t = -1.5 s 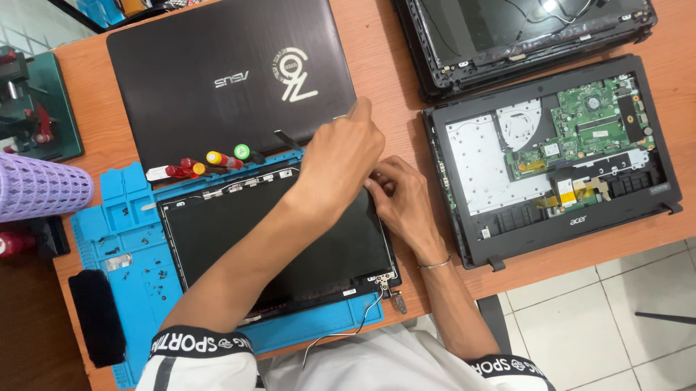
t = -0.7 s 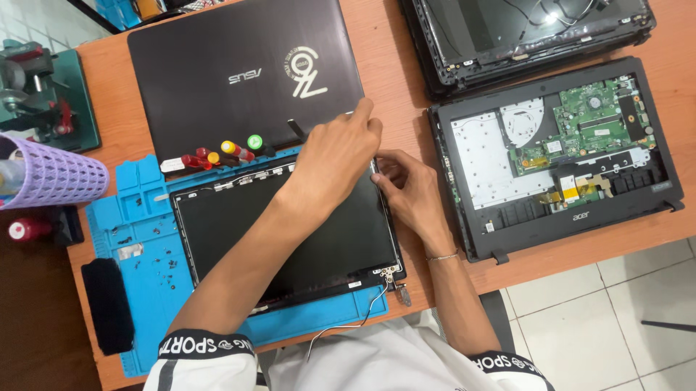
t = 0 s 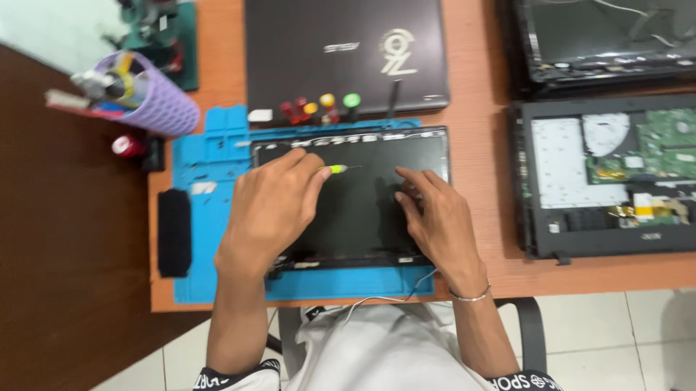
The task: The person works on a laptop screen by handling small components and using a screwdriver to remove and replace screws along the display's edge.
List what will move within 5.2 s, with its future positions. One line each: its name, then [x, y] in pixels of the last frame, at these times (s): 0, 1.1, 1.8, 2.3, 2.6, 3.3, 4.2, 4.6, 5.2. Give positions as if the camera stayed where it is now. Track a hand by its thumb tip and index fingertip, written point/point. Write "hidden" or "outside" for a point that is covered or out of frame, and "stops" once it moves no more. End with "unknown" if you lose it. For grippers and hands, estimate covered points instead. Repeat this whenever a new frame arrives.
neon green screwdriver: [335, 169] [181, 254] [181, 251] [181, 250] [196, 246] [235, 235] [276, 228] [324, 235] [417, 267]
tiny black screw: hidden hidden hidden [236, 216] [252, 214] [289, 208] [327, 206] [363, 230] hidden
left hand: [323, 173]/[318, 174] [174, 258]/[180, 257] [175, 256]/[181, 254] [173, 255]/[176, 251] [188, 250]/[192, 247] [227, 238]/[227, 235] [271, 234]/[267, 223] [320, 239]/[318, 231] [411, 267]/[399, 268]
right hand: [399, 195]/[397, 170] [246, 214]/[239, 203] [239, 212]/[236, 208] [241, 217]/[241, 213] [257, 218]/[254, 211] [293, 212]/[290, 203] [330, 212]/[327, 200] [396, 222]/[395, 196] [432, 265]/[448, 234]

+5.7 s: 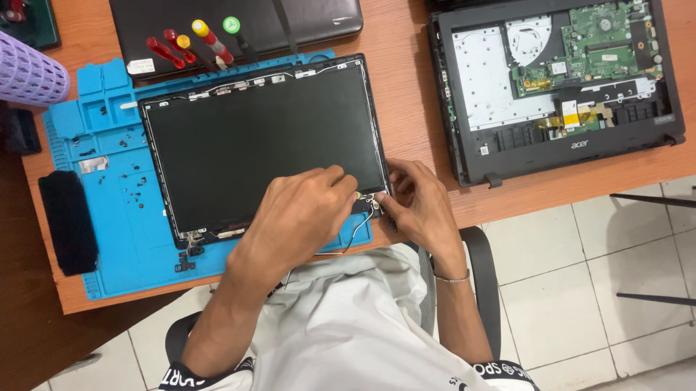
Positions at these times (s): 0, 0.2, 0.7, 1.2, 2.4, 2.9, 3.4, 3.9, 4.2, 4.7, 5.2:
neon green screwdriver: [358, 195] hidden hidden hidden hidden hidden hidden hidden hidden [306, 191] [170, 203]
left hand: [348, 197]/[338, 201] [352, 195]/[342, 198] [355, 210]/[361, 194] [359, 208]/[371, 193] [366, 203]/[374, 193] [366, 191]/[357, 193] [364, 199]/[365, 194] [367, 198]/[371, 187] [368, 202]/[369, 192] [305, 194]/[293, 199] [163, 217]/[173, 220]
right hand: [377, 199]/[387, 162] [378, 199]/[386, 162] [383, 199]/[389, 169] [389, 197]/[389, 168] [390, 197]/[388, 166] [384, 197]/[389, 165] [387, 195]/[389, 168] [389, 194]/[391, 165] [387, 198]/[390, 167] [385, 193]/[388, 168] [385, 160]/[385, 138]

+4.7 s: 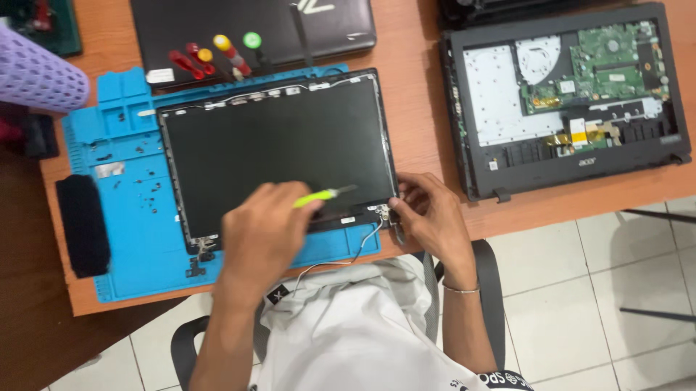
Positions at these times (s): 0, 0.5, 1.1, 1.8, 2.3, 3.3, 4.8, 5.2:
neon green screwdriver: [318, 197] [185, 203] [152, 206] [110, 243] [104, 256] [96, 249] [218, 210] [340, 216]
tiny black screw: hidden hidden hidden hidden hidden [161, 199] [272, 194] hidden
left hand: [317, 200]/[305, 204] [178, 216]/[187, 220] [145, 218]/[163, 217] [109, 249]/[107, 245] [90, 259]/[101, 256] [83, 261]/[89, 250] [226, 207]/[213, 200] [353, 222]/[344, 211]
right hand: [393, 203]/[397, 179] [394, 171]/[395, 149] [379, 160]/[385, 132] [188, 202]/[174, 177] [156, 217]/[154, 209] [162, 197]/[171, 198] [323, 169]/[322, 155] [396, 195]/[395, 177]

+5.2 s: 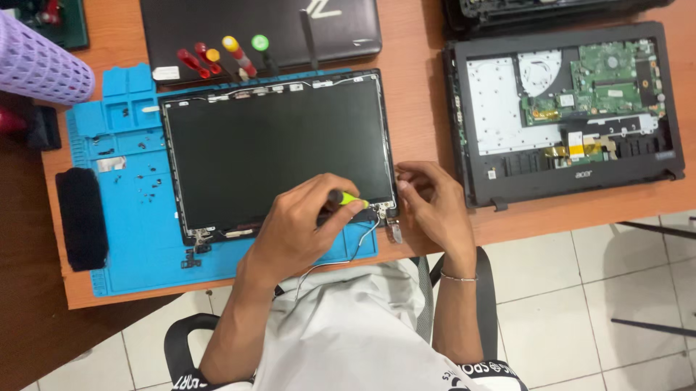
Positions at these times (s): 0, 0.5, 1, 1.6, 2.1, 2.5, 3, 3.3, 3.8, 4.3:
neon green screwdriver: [348, 199] [380, 195] [392, 191] hidden hidden hidden hidden hidden hidden hidden
left hand: [361, 205]/[352, 195] [393, 200]/[382, 191] [407, 196]/[392, 189] [384, 201]/[398, 186] [380, 209]/[398, 192] [371, 211]/[389, 190] [392, 213]/[404, 192] [391, 218]/[400, 194] [385, 209]/[386, 191] [384, 211]/[390, 201]
right hand: [400, 186]/[399, 169] [402, 196]/[402, 170] [402, 196]/[401, 172] [399, 195]/[399, 172] [403, 196]/[399, 171] stops

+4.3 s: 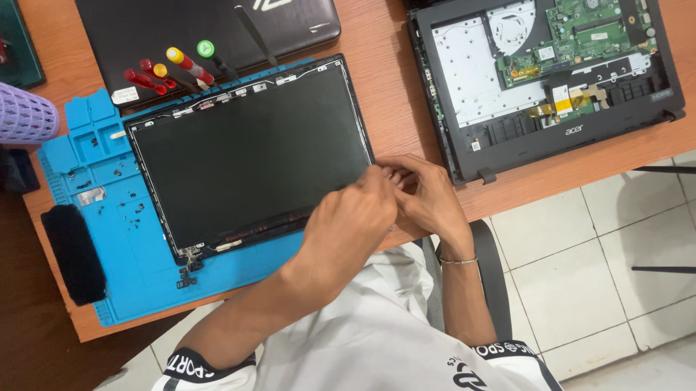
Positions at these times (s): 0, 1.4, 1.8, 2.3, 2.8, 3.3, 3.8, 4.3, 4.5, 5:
left hand: [365, 207]/[368, 197] [373, 200]/[377, 181] [355, 204]/[364, 190] [359, 203]/[369, 184] [367, 200]/[369, 187] [361, 206]/[374, 185] [332, 209]/[339, 200] [337, 211]/[345, 202] [334, 211]/[342, 202] [337, 205]/[341, 201]

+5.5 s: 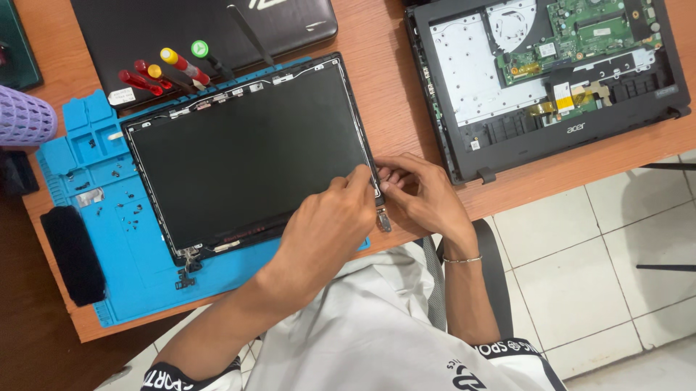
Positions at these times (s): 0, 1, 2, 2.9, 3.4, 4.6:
neon green screwdriver: hidden hidden hidden [325, 208] [323, 209] [303, 213]
left hand: [343, 210]/[347, 200] [351, 214]/[361, 197] [339, 203]/[340, 200] [327, 212]/[316, 208] [324, 212]/[314, 211] [305, 214]/[300, 211]

